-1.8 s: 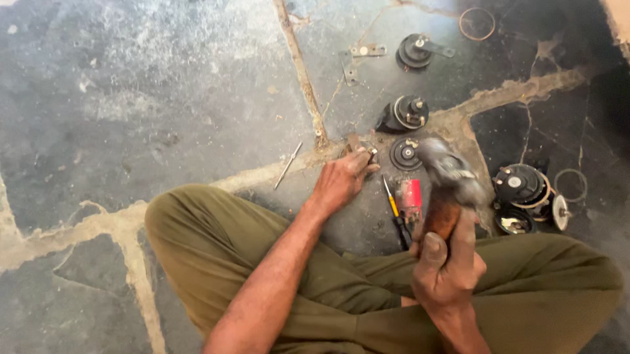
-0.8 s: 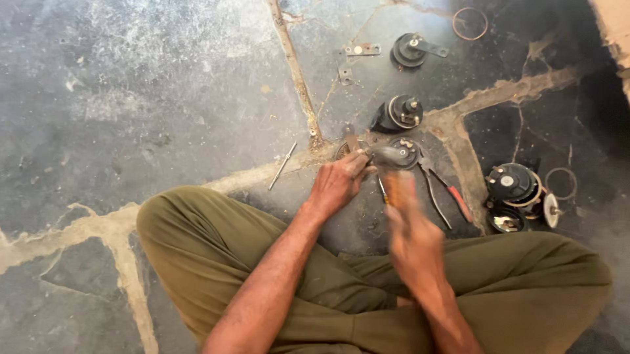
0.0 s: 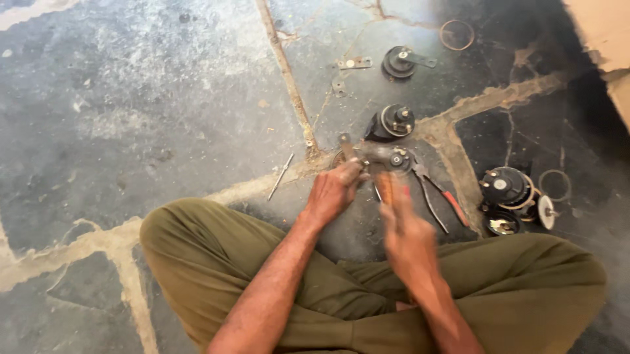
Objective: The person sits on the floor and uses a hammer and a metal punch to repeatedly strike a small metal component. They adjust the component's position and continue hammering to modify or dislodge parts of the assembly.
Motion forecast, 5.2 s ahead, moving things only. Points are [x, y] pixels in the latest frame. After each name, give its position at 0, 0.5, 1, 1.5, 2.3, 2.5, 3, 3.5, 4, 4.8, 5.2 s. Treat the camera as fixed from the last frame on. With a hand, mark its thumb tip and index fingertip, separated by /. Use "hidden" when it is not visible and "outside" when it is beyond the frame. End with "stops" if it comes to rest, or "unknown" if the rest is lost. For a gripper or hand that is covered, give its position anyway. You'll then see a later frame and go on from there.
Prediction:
wooden-handled ball-peen hammer: [388, 193] [393, 185] [418, 198] [422, 192] [438, 196] [435, 196] [433, 196] [431, 195] [427, 194] [409, 211] [399, 213]
short metal punch: [363, 165] [362, 161] [361, 157] [354, 159] [357, 182] [346, 177] [350, 178] [352, 180] [361, 185] [361, 166] [357, 160]
left hand: [363, 173]/[357, 169] [365, 169]/[358, 166] [359, 172]/[356, 160] [359, 171]/[353, 165] [359, 185]/[367, 179] [357, 181]/[362, 173] [358, 182]/[362, 174] [359, 184]/[363, 174] [359, 185]/[365, 178] [362, 174]/[359, 169] [358, 174]/[356, 164]
right hand: [391, 206]/[410, 172] [395, 200]/[413, 167] [408, 214]/[427, 179] [421, 199]/[423, 173] [441, 195]/[430, 180] [439, 196]/[431, 178] [436, 195]/[427, 179] [435, 195]/[426, 178] [430, 196]/[423, 177] [405, 228]/[421, 197] [397, 226]/[412, 192]

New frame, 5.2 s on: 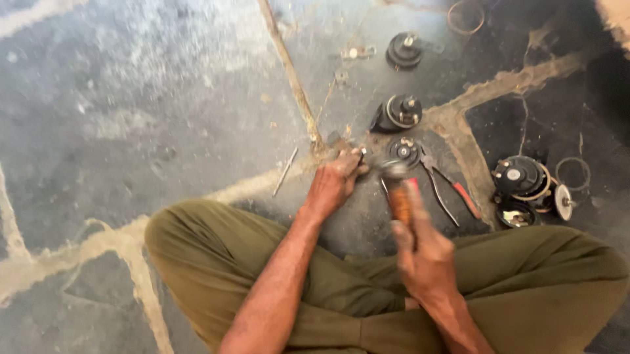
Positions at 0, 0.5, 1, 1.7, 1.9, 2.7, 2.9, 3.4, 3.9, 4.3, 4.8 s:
wooden-handled ball-peen hammer: [402, 208] [432, 199] [430, 206] [425, 212] [420, 207] [419, 205] [392, 205] [399, 195] [428, 202] [421, 188] [392, 186]
short metal punch: [361, 154] [367, 178] [369, 174] [371, 169] [370, 166] [367, 163] [366, 162] [364, 159] stops
left hand: [363, 169]/[360, 159] [367, 178]/[370, 170] [370, 182]/[374, 170] [365, 172]/[364, 165] [368, 169]/[365, 164] [368, 169]/[362, 164] [365, 170]/[362, 163] [365, 163]/[358, 162] [366, 164]/[357, 161] [367, 165]/[360, 160] [371, 165]/[364, 159]
right hand: [400, 222]/[415, 187] [426, 211]/[437, 181] [425, 217]/[434, 185] [411, 222]/[429, 190] [412, 221]/[429, 188] [413, 226]/[424, 199] [397, 217]/[409, 188] [396, 211]/[414, 176] [413, 213]/[434, 178] [414, 199]/[426, 172] [390, 198]/[404, 164]

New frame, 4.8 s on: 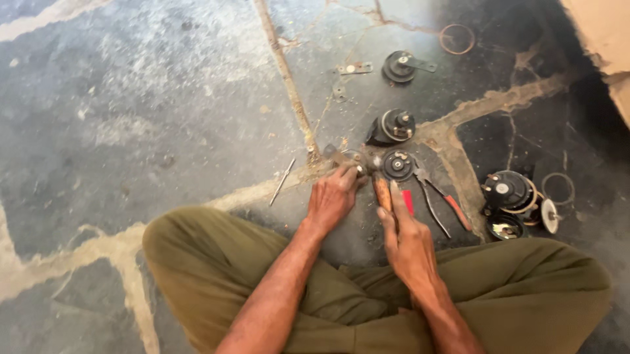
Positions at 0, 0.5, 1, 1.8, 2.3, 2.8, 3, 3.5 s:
wooden-handled ball-peen hammer: [387, 202] [408, 209] [428, 225] [411, 209] [426, 206] [427, 206] [425, 207] [391, 208]
short metal punch: [358, 170] [361, 171] [361, 171] [357, 166] [354, 184] [360, 184] [358, 180] [358, 179]
right hand: [385, 213]/[398, 181] [401, 229]/[419, 196] [410, 229]/[429, 198] [401, 222]/[421, 188] [427, 208]/[423, 191] [426, 208]/[421, 191] [422, 212]/[425, 188] [388, 224]/[400, 191]

